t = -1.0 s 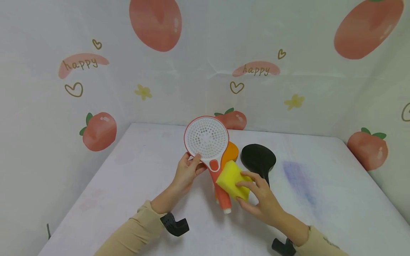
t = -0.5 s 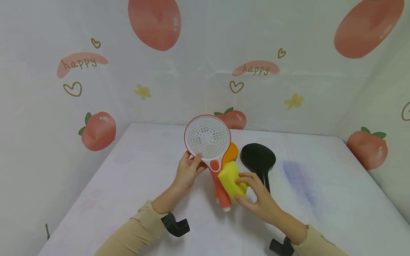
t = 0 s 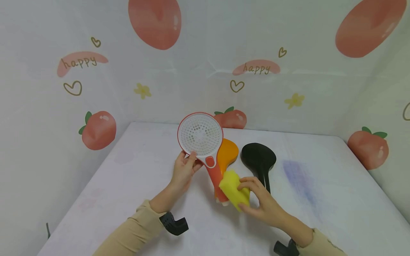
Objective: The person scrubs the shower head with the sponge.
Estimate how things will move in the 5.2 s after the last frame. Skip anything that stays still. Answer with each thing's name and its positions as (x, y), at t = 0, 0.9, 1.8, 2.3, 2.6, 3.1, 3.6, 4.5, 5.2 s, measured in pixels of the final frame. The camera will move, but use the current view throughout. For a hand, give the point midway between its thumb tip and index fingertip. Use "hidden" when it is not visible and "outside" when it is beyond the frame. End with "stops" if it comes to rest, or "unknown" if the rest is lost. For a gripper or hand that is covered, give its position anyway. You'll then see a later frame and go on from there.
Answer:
red shower head: (206, 149) (215, 156) (212, 158) (214, 159) (217, 158) (216, 159) (216, 157) (216, 161) (217, 161)
yellow sponge: (234, 190) (233, 177) (228, 180) (229, 181) (229, 181) (228, 182) (228, 178) (218, 212) (222, 190)
left hand: (194, 150) (207, 155) (215, 160) (216, 162) (215, 162) (213, 163) (210, 162) (205, 158) (207, 159)
right hand: (237, 199) (234, 188) (231, 194) (232, 196) (232, 196) (231, 196) (230, 193) (222, 224) (224, 204)

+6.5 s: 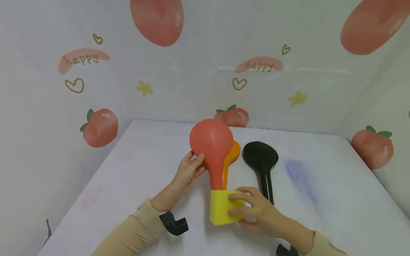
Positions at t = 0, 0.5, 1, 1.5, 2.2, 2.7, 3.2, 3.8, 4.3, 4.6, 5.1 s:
red shower head: (214, 154) (216, 156) (212, 151) (216, 153) (201, 140) (201, 139) (198, 141) (193, 140) (194, 144) (196, 146) (193, 150)
yellow sponge: (227, 207) (231, 172) (228, 192) (233, 172) (235, 190) (233, 185) (235, 181) (225, 192) (240, 183) (242, 181) (249, 170)
left hand: (202, 152) (206, 154) (199, 149) (204, 152) (187, 140) (187, 140) (184, 140) (179, 139) (181, 142) (183, 146) (181, 148)
right hand: (230, 219) (233, 188) (232, 208) (235, 186) (237, 197) (235, 187) (236, 190) (229, 206) (237, 192) (239, 186) (251, 174)

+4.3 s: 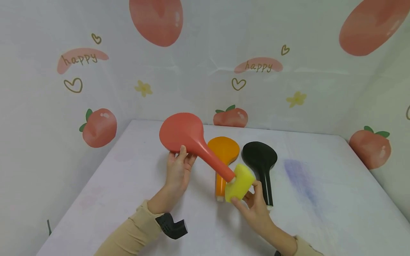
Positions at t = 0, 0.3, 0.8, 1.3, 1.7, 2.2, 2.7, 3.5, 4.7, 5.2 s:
red shower head: (194, 144) (195, 146) (192, 150) (188, 163) (188, 161) (187, 159) stops
yellow sponge: (240, 183) (242, 181) (248, 170) (261, 166) (264, 167) (265, 167) (266, 167) (265, 167) (263, 169) (258, 160)
left hand: (180, 142) (182, 146) (180, 148) (178, 157) (178, 154) (178, 152) (173, 152) (206, 160) (222, 173) (223, 173)
right hand: (237, 192) (239, 186) (250, 174) (265, 168) (267, 169) (269, 170) (268, 170) (268, 169) (266, 171) (260, 165)

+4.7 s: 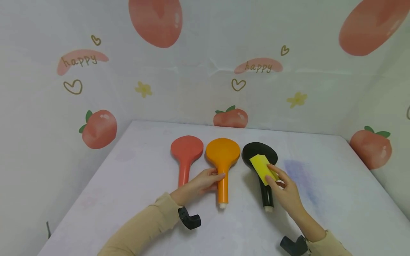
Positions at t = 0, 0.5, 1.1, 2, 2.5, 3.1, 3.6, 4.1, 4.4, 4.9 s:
yellow sponge: (263, 169) (258, 160) (237, 162) (235, 164) (251, 146) (253, 140) (257, 133) (250, 133) (228, 151) (237, 146)
orange shower head: (223, 164) (225, 157) (227, 161) (226, 161) (229, 166) (232, 168) stops
left hand: (223, 173) (223, 174) (227, 183) (226, 184) (227, 187) stops
right hand: (267, 172) (260, 165) (236, 177) (238, 177) (249, 157) (253, 150) (255, 144) (247, 145) (230, 164) (236, 160)

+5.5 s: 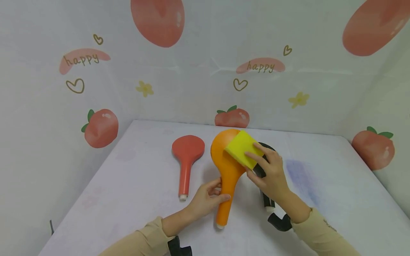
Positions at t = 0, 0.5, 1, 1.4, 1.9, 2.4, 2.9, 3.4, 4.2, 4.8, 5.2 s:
yellow sponge: (244, 150) (237, 166) (253, 153) (243, 164) (254, 150) (255, 148) (259, 148) (263, 142) (267, 141) (272, 141) (275, 141)
orange shower head: (230, 169) (223, 158) (226, 168) (224, 169) (227, 168) (228, 169) (229, 171) (236, 174) (234, 169) (231, 162) (235, 167)
left hand: (228, 187) (225, 183) (226, 186) (226, 187) (227, 189) (227, 193) (226, 191) (229, 196) (228, 191) (222, 184) (220, 186)
right hand: (244, 163) (240, 180) (252, 166) (245, 177) (254, 162) (257, 156) (262, 155) (268, 146) (272, 145) (278, 146) (281, 146)

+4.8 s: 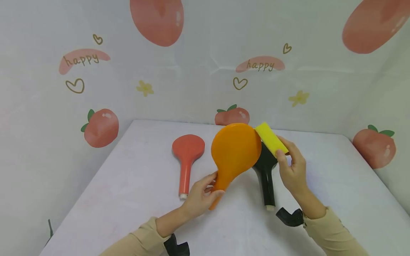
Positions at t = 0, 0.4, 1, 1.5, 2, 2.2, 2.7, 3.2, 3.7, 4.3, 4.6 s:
yellow sponge: (272, 140) (275, 140) (267, 142) (265, 142) (267, 142) (253, 148) (254, 147) (243, 155) (228, 171) (237, 171) (251, 164)
orange shower head: (231, 161) (235, 166) (237, 170) (236, 169) (236, 170) (235, 171) (235, 171) (232, 175) (244, 163) (228, 159) (224, 159)
left hand: (222, 183) (220, 185) (221, 186) (221, 185) (220, 186) (221, 186) (220, 186) (220, 186) (222, 190) (220, 181) (217, 177)
right hand: (277, 145) (280, 145) (276, 147) (269, 149) (265, 150) (252, 158) (251, 159) (238, 170) (226, 186) (238, 186) (250, 180)

